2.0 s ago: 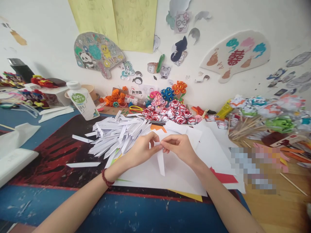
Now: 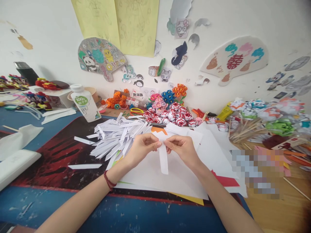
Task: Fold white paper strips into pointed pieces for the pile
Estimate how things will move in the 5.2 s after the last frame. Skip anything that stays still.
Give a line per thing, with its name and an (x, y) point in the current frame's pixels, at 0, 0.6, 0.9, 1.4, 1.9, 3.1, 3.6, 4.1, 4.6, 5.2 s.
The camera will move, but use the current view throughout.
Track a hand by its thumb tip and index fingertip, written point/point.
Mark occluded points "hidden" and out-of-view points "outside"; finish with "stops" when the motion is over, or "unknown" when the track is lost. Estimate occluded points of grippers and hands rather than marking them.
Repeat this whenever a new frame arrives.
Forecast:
folded white paper strip: (163, 157) (162, 156) (161, 155) (162, 157) (163, 158) (161, 157) (162, 159) (163, 158) (162, 161) (158, 161)
right hand: (166, 142)/(165, 145) (165, 143)/(164, 144) (162, 144)/(164, 146) (165, 143)/(166, 148) (166, 144)/(165, 147) (165, 145)/(163, 147) (164, 146)/(164, 149) (166, 145)/(166, 147) (163, 148)/(164, 150) (162, 149)/(161, 152)

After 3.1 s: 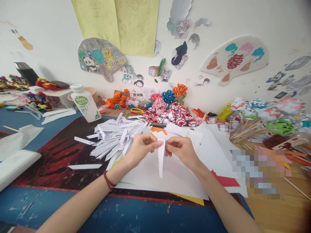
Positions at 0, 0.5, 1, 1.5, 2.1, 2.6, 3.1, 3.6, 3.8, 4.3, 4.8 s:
left hand: (163, 142)/(158, 147) (163, 143)/(156, 147) (163, 142)/(161, 140) (163, 144)/(159, 146) (162, 142)/(158, 145) (161, 142)/(158, 146) (161, 142)/(158, 145) (160, 141)/(158, 144) (160, 141)/(159, 145) (160, 141)/(159, 143) (162, 141)/(159, 147)
right hand: (165, 145)/(164, 148) (164, 146)/(164, 150) (166, 145)/(166, 147) (163, 148)/(164, 150) (162, 149)/(162, 152) (162, 150)/(160, 152) (162, 148)/(160, 152) (163, 148)/(162, 152) stops

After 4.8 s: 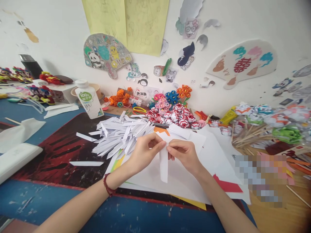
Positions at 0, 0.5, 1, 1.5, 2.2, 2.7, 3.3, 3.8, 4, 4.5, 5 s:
folded white paper strip: (164, 162) (165, 165) (166, 163) (165, 158) (162, 155) (161, 157) (162, 159) (162, 157) (164, 153) (171, 146) (175, 140)
left hand: (167, 142)/(163, 148) (168, 143)/(165, 150) (166, 142)/(163, 147) (161, 139)/(161, 146) (160, 139)/(160, 142) (160, 141)/(161, 144) (163, 142)/(162, 146) (164, 143)/(163, 147) (165, 143)/(163, 148) (167, 146)/(165, 150) (166, 147)/(166, 151)
right hand: (168, 147)/(168, 154) (167, 147)/(167, 152) (168, 145)/(169, 150) (165, 142)/(166, 148) (165, 141)/(165, 147) (164, 142)/(164, 146) (164, 143)/(165, 149) (166, 141)/(166, 146) (169, 138)/(168, 142) (179, 132)/(176, 137) (183, 129)/(182, 132)

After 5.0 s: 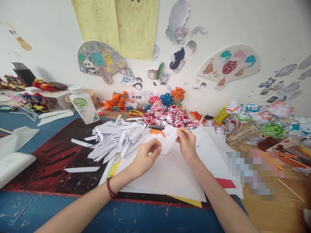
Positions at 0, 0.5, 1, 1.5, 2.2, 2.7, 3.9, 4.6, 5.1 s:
folded white paper strip: (170, 141) (164, 149) (160, 152) (162, 152) (162, 150) (162, 152) (163, 154) stops
left hand: (161, 148)/(161, 152) (158, 142)/(158, 147) (161, 144)/(160, 149) (165, 147)/(164, 151) (163, 144)/(170, 153) (164, 145)/(169, 156) (164, 147)/(168, 159) stops
right hand: (177, 130)/(176, 133) (169, 135)/(169, 140) (166, 140)/(167, 146) (166, 140)/(168, 146) (167, 139)/(168, 145) (165, 141)/(164, 143) (164, 143)/(166, 147) stops

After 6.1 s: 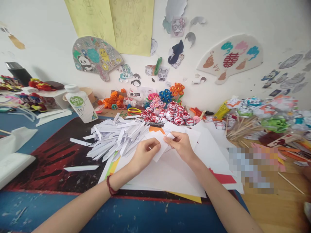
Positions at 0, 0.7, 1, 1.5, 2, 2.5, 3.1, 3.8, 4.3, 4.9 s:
folded white paper strip: (162, 147) (169, 140) (172, 136) (163, 139) (162, 144) (163, 144) (160, 147) (157, 141) (158, 148) (161, 149)
left hand: (161, 145)/(161, 150) (159, 145)/(161, 151) (155, 141)/(156, 147) (151, 135)/(151, 139) (152, 131)/(152, 142) (156, 138)/(157, 139) (155, 136)/(157, 141) (152, 140)/(154, 143) (151, 137)/(150, 140) (155, 139)/(155, 141)
right hand: (164, 138)/(169, 144) (173, 131)/(175, 137) (177, 128)/(181, 134) (167, 137)/(168, 140) (162, 141)/(162, 143) (163, 140)/(161, 142) (161, 142)/(162, 145) (156, 145)/(156, 145) (157, 144)/(158, 147) (158, 143)/(159, 148)

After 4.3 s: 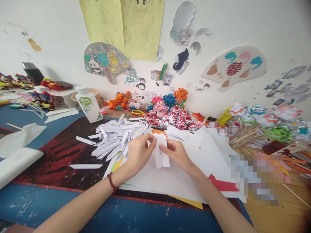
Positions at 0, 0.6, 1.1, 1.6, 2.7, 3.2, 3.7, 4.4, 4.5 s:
folded white paper strip: (162, 151) (164, 151) (165, 151) (166, 153) (167, 156) (168, 155) (168, 156) (165, 165) (165, 165)
left hand: (155, 140)/(154, 142) (159, 141)/(159, 143) (162, 140)/(160, 143) (161, 141)/(160, 144) (159, 140)/(159, 145) (161, 144)/(159, 150) (160, 143)/(158, 150) (160, 147)/(158, 153) (160, 147)/(158, 152)
right hand: (161, 147)/(161, 150) (162, 146)/(163, 150) (163, 145)/(171, 153) (163, 146)/(168, 153) (162, 149)/(166, 154) (165, 145)/(169, 151) (164, 146)/(163, 149) (161, 152)/(161, 154) (161, 151)/(160, 153)

